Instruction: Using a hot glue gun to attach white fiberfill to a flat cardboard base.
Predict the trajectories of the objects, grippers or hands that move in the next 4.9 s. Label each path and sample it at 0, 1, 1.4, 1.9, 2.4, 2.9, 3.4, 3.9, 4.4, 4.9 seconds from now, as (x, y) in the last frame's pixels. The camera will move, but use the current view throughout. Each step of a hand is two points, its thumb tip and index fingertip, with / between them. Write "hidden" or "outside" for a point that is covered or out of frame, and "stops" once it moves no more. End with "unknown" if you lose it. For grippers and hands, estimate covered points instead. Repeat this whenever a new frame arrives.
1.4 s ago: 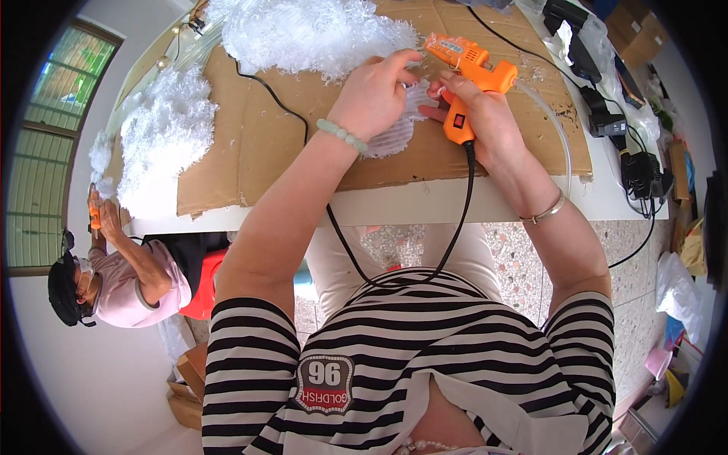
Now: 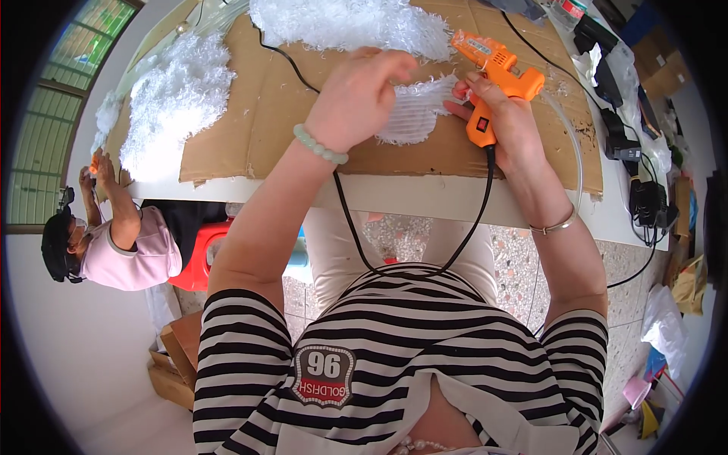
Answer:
orange hot glue gun: (499, 75) (435, 90) (437, 87) (439, 92) (440, 98) (442, 100) (468, 103) (476, 93) (472, 97) (482, 97)
white fuzzy ribbed fabric piece: (414, 110) (392, 119) (391, 119) (397, 121) (397, 122) (395, 123) (390, 115) (400, 116) stops
long translucent glue stick: (573, 139) (545, 109) (544, 99) (549, 107) (547, 111) (548, 111) (571, 127) (570, 121) (574, 126) (575, 126)
left hand: (386, 85)/(415, 74) (355, 100)/(361, 94) (355, 95)/(362, 91) (360, 85)/(368, 84) (365, 82)/(364, 82) (361, 83)/(366, 83) (347, 83)/(353, 80) (361, 102)/(358, 98) (354, 93)/(358, 86) (365, 94)/(377, 88)
right hand: (476, 77)/(465, 73) (417, 115)/(421, 107) (422, 116)/(428, 111) (425, 124)/(432, 118) (427, 128)/(436, 124) (428, 133)/(437, 124) (450, 132)/(454, 128) (460, 122)/(456, 116) (456, 124)/(456, 122) (466, 123)/(464, 118)

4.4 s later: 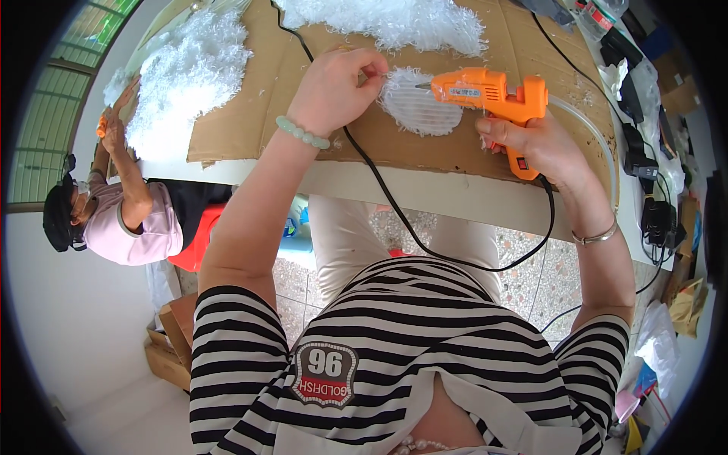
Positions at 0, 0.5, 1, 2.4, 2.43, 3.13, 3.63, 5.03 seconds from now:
orange hot glue gun: (500, 97) (510, 97) (482, 101) (475, 106) (475, 106) (480, 109) (465, 91) (482, 106)
white fuzzy ribbed fabric piece: (420, 104) (423, 107) (414, 105) (426, 93) (426, 93) (432, 91) (423, 109) (428, 93)
long translucent glue stick: (601, 139) (601, 138) (587, 126) (581, 116) (581, 116) (586, 124) (575, 105) (588, 125)
left hand: (376, 81)/(381, 74) (387, 83)/(400, 78) (364, 91)/(367, 80) (381, 88)/(381, 89) (381, 88)/(381, 89) (388, 87)/(387, 88) (385, 88)/(383, 88) (397, 119)/(398, 110)
right hand: (483, 123)/(482, 121) (492, 123)/(490, 118) (468, 131)/(469, 121) (463, 141)/(464, 126) (462, 141)/(465, 127) (468, 142)/(468, 128) (454, 119)/(458, 110) (470, 139)/(474, 127)

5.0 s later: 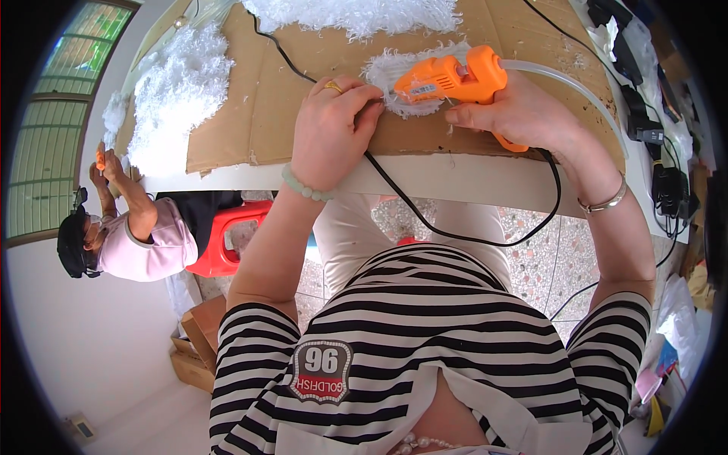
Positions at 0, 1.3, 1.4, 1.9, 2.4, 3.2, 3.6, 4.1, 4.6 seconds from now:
orange hot glue gun: (461, 81) (473, 87) (476, 88) (488, 86) (503, 98) (512, 93) (516, 89) (508, 84) (513, 82)
white fuzzy ribbed fabric piece: (400, 75) (408, 75) (410, 73) (413, 96) stops
long translucent glue stick: (578, 86) (586, 94) (588, 95) (598, 106) (602, 115) (623, 136) (645, 135) (636, 128) (637, 140)
left hand: (376, 105)/(376, 97) (374, 96)/(383, 93) (374, 96)/(383, 93) (347, 65)/(342, 65) (565, 82)/(544, 56) (581, 92)/(567, 79) (589, 88)/(584, 74) (574, 86)/(568, 71) (590, 87)/(584, 73)
right hand: (451, 116)/(456, 104) (465, 123)/(470, 108) (468, 125)/(473, 108) (474, 122)/(478, 106) (466, 115)/(467, 105) (472, 112)/(472, 97) (478, 111)/(476, 91) (479, 115)/(473, 97) (476, 110)/(474, 90)

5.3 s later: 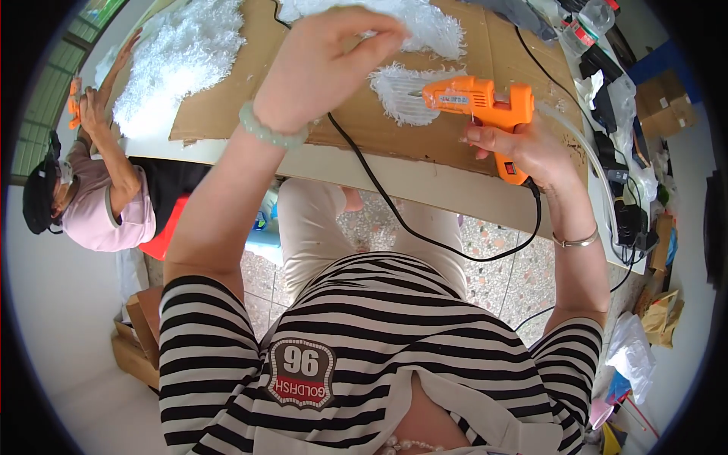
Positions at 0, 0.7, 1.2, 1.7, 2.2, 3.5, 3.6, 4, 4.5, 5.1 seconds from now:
orange hot glue gun: (491, 106) (459, 103) (466, 112) (467, 112) (472, 114) (491, 121) (492, 122) (490, 126) (491, 131) (498, 115)
white fuzzy ribbed fabric piece: (407, 93) (403, 87) (414, 86) (415, 86) (417, 86) (421, 90) (424, 88) (435, 89) stops
long translucent glue stick: (594, 159) (574, 137) (581, 145) (580, 144) (586, 147) (592, 166) stops
left hand: (393, 43)/(400, 38) (378, 113)/(380, 97) (376, 102)/(384, 94) (371, 100)/(382, 92) (376, 112)/(383, 93) (392, 86)/(386, 68) (401, 96)/(397, 61) (411, 121)/(420, 90) stops
right hand: (475, 130)/(469, 119) (442, 134)/(447, 120) (452, 140)/(456, 126) (455, 141)/(458, 124) (461, 143)/(466, 130) (477, 148)/(480, 130) (478, 150)/(478, 132) (478, 150)/(481, 141) (477, 157)/(481, 146) (486, 140)/(491, 134)

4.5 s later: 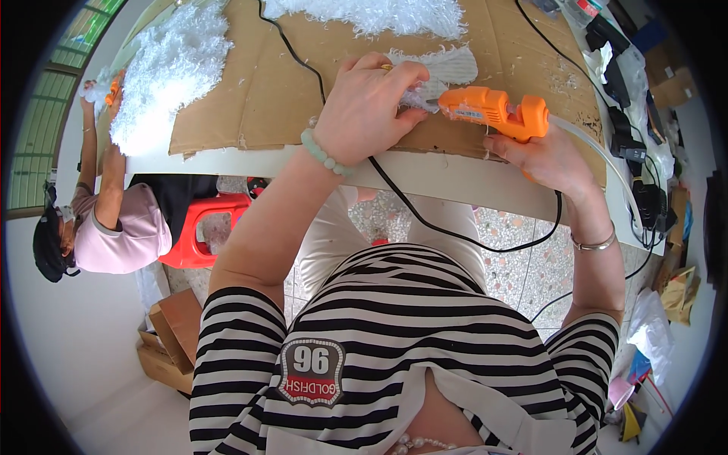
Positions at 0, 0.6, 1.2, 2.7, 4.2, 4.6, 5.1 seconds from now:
orange hot glue gun: (503, 115) (509, 97) (533, 105) (491, 38) (489, 40) (491, 40) (522, 28)
white fuzzy ribbed fabric piece: (437, 72) (436, 74) (442, 74) (424, 68) stops
long translucent glue stick: (611, 157) (611, 156) (628, 159) (569, 109) (569, 109) (569, 107) (586, 105)
left hand: (417, 109)/(421, 78) (412, 107)/(420, 78) (430, 110)/(426, 77) (406, 59)/(397, 39) (388, 91)/(387, 74) (375, 55)/(378, 46) (368, 32)/(374, 17)
right hand: (490, 144)/(494, 132) (498, 125)/(503, 118) (518, 132)/(520, 127) (465, 40)/(453, 40) (469, 45)/(451, 41) (469, 46)/(452, 41) (499, 30)/(480, 24)

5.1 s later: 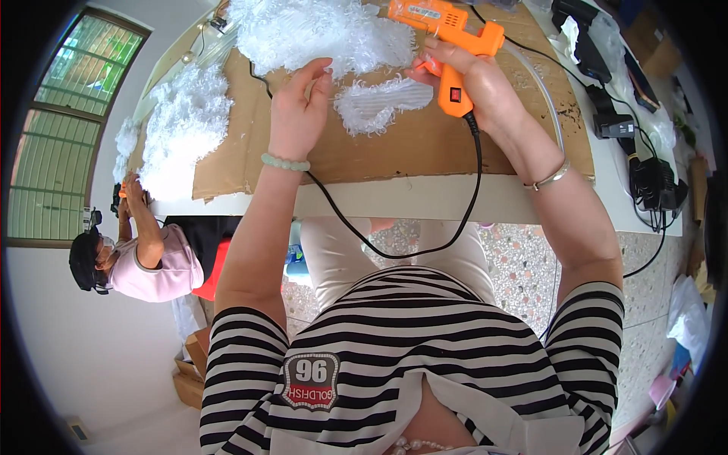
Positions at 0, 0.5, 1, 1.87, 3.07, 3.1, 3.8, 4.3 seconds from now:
orange hot glue gun: (455, 34) (511, 66) (496, 85) (492, 86) (491, 99) (492, 99) (486, 96) (525, 73)
white fuzzy ribbed fabric piece: (381, 102) (402, 94) (411, 93) stops
long translucent glue stick: (543, 89) (606, 122) (600, 130) (594, 122) (596, 129) (597, 129) (595, 117) (605, 139)
left hand: (327, 80)/(330, 64) (372, 89)/(382, 80) (388, 88)/(395, 79) (392, 88)/(398, 78) (391, 87)/(398, 79) (391, 87)/(398, 79) (390, 85)/(394, 76) (387, 90)/(394, 79)
right hand: (430, 45)/(418, 44) (489, 82)/(484, 81) (480, 109)/(482, 102) (478, 109)/(484, 108) (480, 127)/(488, 127) (479, 127)/(487, 127) (477, 126)/(482, 120) (513, 92)/(510, 95)

